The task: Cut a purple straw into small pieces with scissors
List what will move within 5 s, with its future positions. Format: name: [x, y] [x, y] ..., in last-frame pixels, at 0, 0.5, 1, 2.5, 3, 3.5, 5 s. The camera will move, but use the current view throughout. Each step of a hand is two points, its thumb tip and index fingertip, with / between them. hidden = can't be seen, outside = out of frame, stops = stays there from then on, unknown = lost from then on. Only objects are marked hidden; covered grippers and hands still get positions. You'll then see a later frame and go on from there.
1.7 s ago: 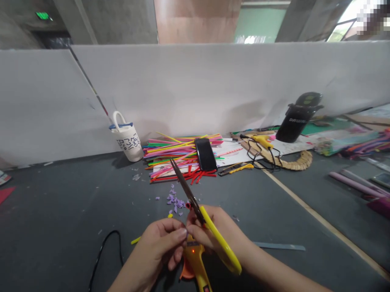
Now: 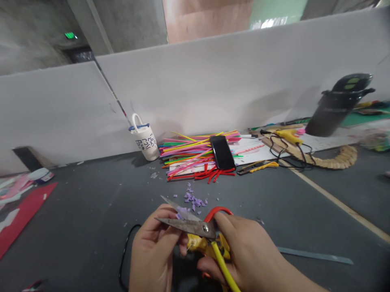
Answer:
scissors with yellow and red handles: [206, 230] [205, 229] [203, 226] [202, 226] [202, 227] [203, 228] [220, 207]
short purple straw: [180, 215] [182, 213] [181, 211] [180, 210] [180, 211] [181, 211] [204, 229]
left hand: [181, 215]/[177, 211] [187, 223]/[179, 222] [184, 217]/[181, 216] [185, 220]/[179, 220] [185, 221]/[180, 216] [186, 223]/[179, 218] [207, 227]/[204, 233]
right hand: [196, 266]/[212, 237] [197, 267]/[213, 239] [195, 261]/[212, 235] [195, 255]/[212, 235] [195, 254]/[212, 237] [193, 260]/[213, 236] [210, 228]/[215, 232]

